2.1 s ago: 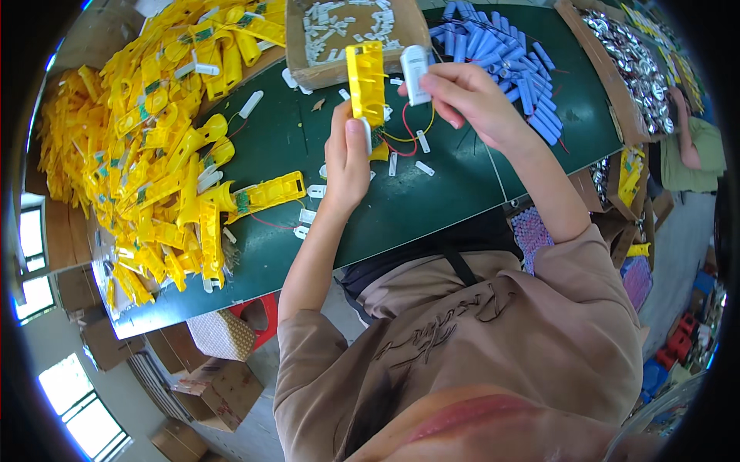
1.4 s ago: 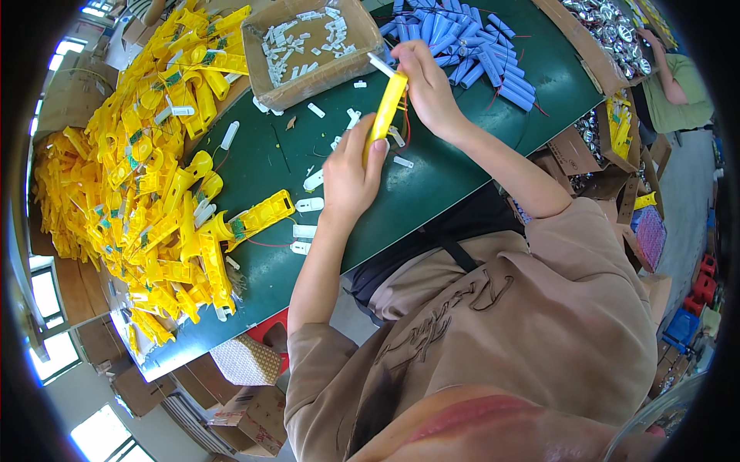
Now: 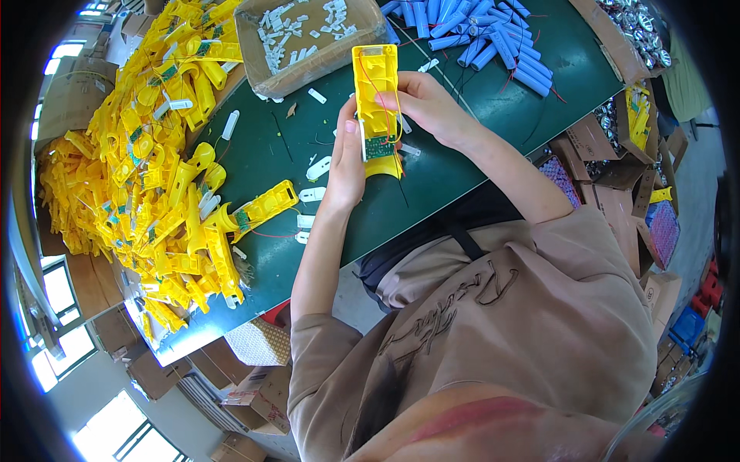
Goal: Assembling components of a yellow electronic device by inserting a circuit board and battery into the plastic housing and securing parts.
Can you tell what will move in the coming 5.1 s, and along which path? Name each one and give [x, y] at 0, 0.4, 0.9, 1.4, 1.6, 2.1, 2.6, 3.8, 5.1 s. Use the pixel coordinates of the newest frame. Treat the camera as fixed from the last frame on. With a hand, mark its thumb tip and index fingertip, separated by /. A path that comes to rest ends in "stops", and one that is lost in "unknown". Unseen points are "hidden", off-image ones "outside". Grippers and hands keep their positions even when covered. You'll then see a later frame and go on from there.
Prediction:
yellow plastic housing with circuit board: [377, 110] [375, 112] [382, 112] [384, 113] [384, 112] [376, 111] [345, 97] [315, 101] [327, 99]
left hand: [346, 116]/[366, 97] [349, 122]/[366, 96] [350, 123]/[360, 92] [350, 118]/[356, 89] [353, 121]/[362, 91] [348, 122]/[352, 96] [335, 118]/[337, 95] [313, 117]/[317, 95] [342, 118]/[326, 96]
right hand: [373, 96]/[363, 98] [370, 104]/[356, 99] [369, 94]/[359, 98] [369, 96]/[361, 99] [370, 92]/[361, 98] [362, 91]/[354, 97] [367, 98]/[364, 100] [341, 125]/[350, 122] [414, 41]/[403, 23]

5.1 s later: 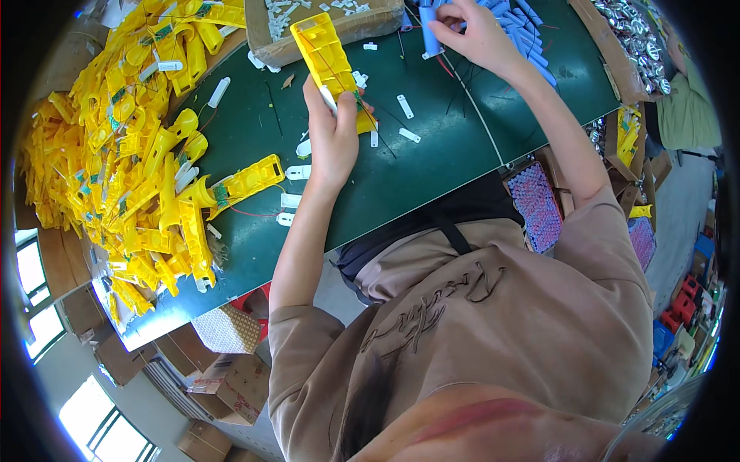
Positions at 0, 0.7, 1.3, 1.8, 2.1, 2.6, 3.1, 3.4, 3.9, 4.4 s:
yellow plastic housing with circuit board: [331, 72] [345, 79] [343, 84] [343, 85] [337, 84] [347, 92] [285, 95] [288, 90] [323, 78] [351, 87]
blue cylindrical battery: [430, 32] [355, 68] [350, 69] [350, 72] [343, 71] [341, 73] [268, 81] [275, 77] [328, 74] [348, 69]
small white plastic strip: hidden hidden hidden hidden hidden hidden hidden hidden [299, 31] [325, 27]
left hand: [345, 94]/[330, 69] [359, 98]/[345, 71] [359, 98]/[338, 75] [360, 99]/[342, 76] [356, 99]/[334, 74] [351, 103]/[340, 79] [293, 95]/[278, 82] [303, 91]/[286, 77] [346, 105]/[306, 76] [355, 101]/[344, 75]
right hand: [431, 27]/[423, 8] [347, 58]/[346, 43] [346, 52]/[347, 40] [346, 58]/[345, 48] [340, 54]/[338, 24] [349, 46]/[339, 12] [291, 6]/[291, 3] outside [316, 31]/[302, 18] [331, 28]/[322, 23]

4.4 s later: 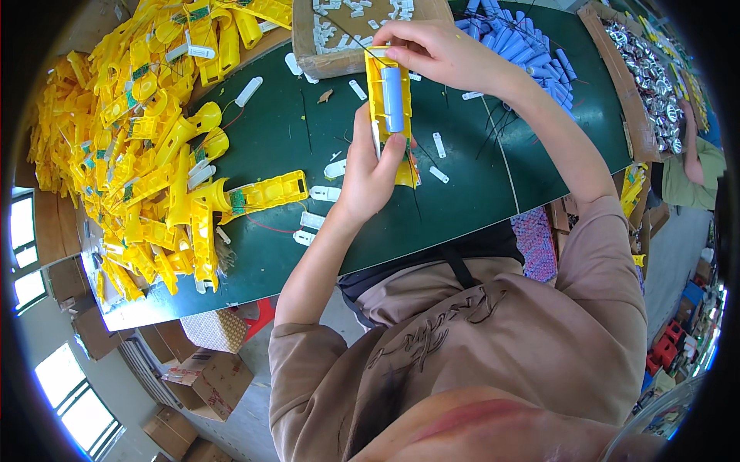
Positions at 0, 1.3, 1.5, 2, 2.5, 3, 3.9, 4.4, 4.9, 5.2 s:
yellow plastic housing with circuit board: [390, 115] outside outside outside outside outside hidden hidden hidden hidden
yellow plastic housing with circuit board: hidden [253, 6] outside outside [320, 40] [248, 84] [441, 129] [433, 137] [436, 126] [442, 133]
blue cylindrical battery: [393, 99] outside outside hidden hidden hidden hidden hidden hidden hidden
white wired light module: hidden hidden hidden [351, 34] [370, 185] [412, 122] [463, 68] hidden hidden hidden
left hand: [395, 134]/[388, 104] [255, 39]/[266, 12] [268, 21]/outside outside [243, 46]/[277, 1] [260, 101]/[242, 80] [412, 140]/[417, 120] [402, 132]/[418, 123] [402, 126]/[420, 114] [416, 137]/[423, 106]
right hand: [387, 54]/[376, 45] outside outside outside [382, 49]/[316, 80] [424, 121]/[396, 96] [485, 69]/[477, 79] [454, 105]/[453, 83] [445, 106]/[451, 66] [448, 105]/[447, 69]

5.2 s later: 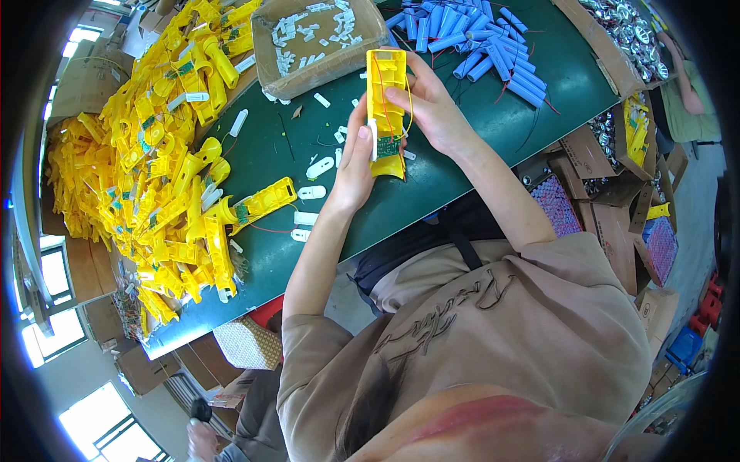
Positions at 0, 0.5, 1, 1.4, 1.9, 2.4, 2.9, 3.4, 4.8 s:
yellow plastic housing with circuit board: [387, 113] [365, 106] [356, 100] [335, 98] [317, 103] [313, 107] [325, 104] [333, 102] [340, 110]
blue cylindrical battery: hidden hidden hidden hidden hidden hidden [426, 63] [420, 68] [340, 94]
left hand: [362, 123]/[373, 97] [343, 118]/[354, 96] [351, 119]/[348, 93] [327, 119]/[327, 96] [326, 116]/[315, 100] [325, 122]/[308, 101] [334, 124]/[320, 99] [344, 122]/[327, 95] [353, 123]/[340, 98]
right hand: [383, 88]/[381, 59] [383, 85]/[365, 75] [373, 92]/[375, 93] [351, 119]/[360, 119] [340, 131]/[347, 128] [403, 89]/[391, 77] [437, 63]/[425, 56] [420, 77]/[408, 56] [334, 89]/[330, 47]

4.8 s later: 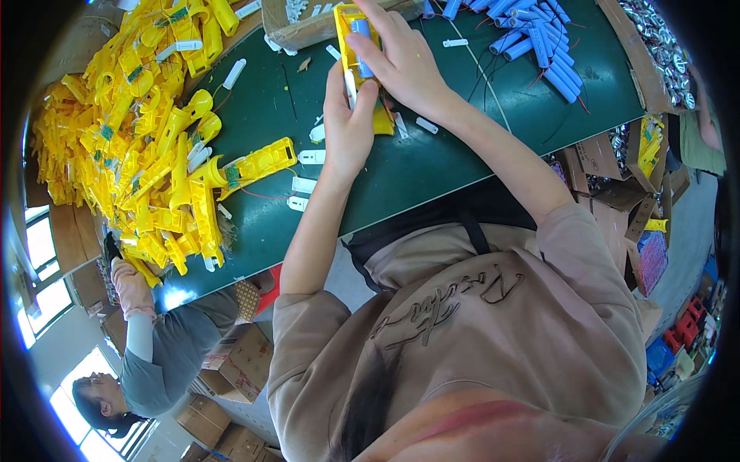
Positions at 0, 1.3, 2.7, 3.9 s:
yellow plastic housing with circuit board: [361, 67] [276, 74] [311, 57] [312, 58]
blue cylindrical battery: [363, 49] [268, 64] [319, 57] [325, 59]
small white plastic strip: hidden hidden outside [291, 17]
left hand: [373, 83]/[360, 53] [294, 84]/[279, 70] [343, 88]/[305, 61] [343, 89]/[306, 61]
right hand: [357, 42]/outside outside outside [313, 6]/outside

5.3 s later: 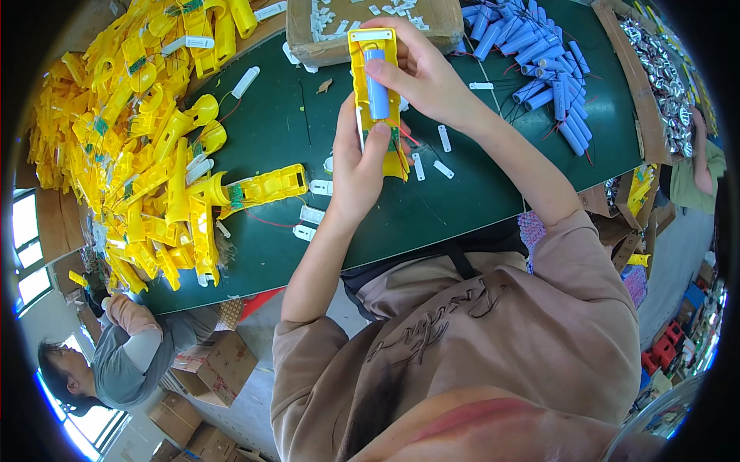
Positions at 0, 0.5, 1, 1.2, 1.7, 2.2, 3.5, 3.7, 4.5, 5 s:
yellow plastic housing with circuit board: [378, 102] [369, 94] outside outside outside outside outside outside hidden hidden
yellow plastic housing with circuit board: hidden hidden [221, 12] [221, 12] outside [188, 98] [122, 226] [145, 187] [389, 133] [443, 168]
blue cylindrical battery: [377, 84] [366, 78] outside outside outside outside outside outside hidden hidden
small white plastic strip: [371, 36] [354, 35] hidden hidden hidden hidden hidden hidden hidden hidden
white wired light module: hidden hidden [273, 6] [273, 6] [273, 6] [264, 74] [375, 124] [379, 91] [333, 46] hidden
left hand: [380, 122]/[375, 92] [376, 112]/[367, 89] [295, 95]/[271, 66] [254, 31]/[236, 23] [223, 16]/[223, 28] [166, 83]/[182, 79] [118, 210]/[126, 158] [128, 186]/[156, 138] [350, 135]/[355, 114] [349, 141]/[393, 121]
right hand: [367, 71]/[361, 27] [366, 99]/[371, 20] outside outside outside [248, 60]/[198, 36] [335, 171]/[310, 155] [354, 146]/[303, 129] [398, 45]/[401, 72] [439, 122]/[408, 76]

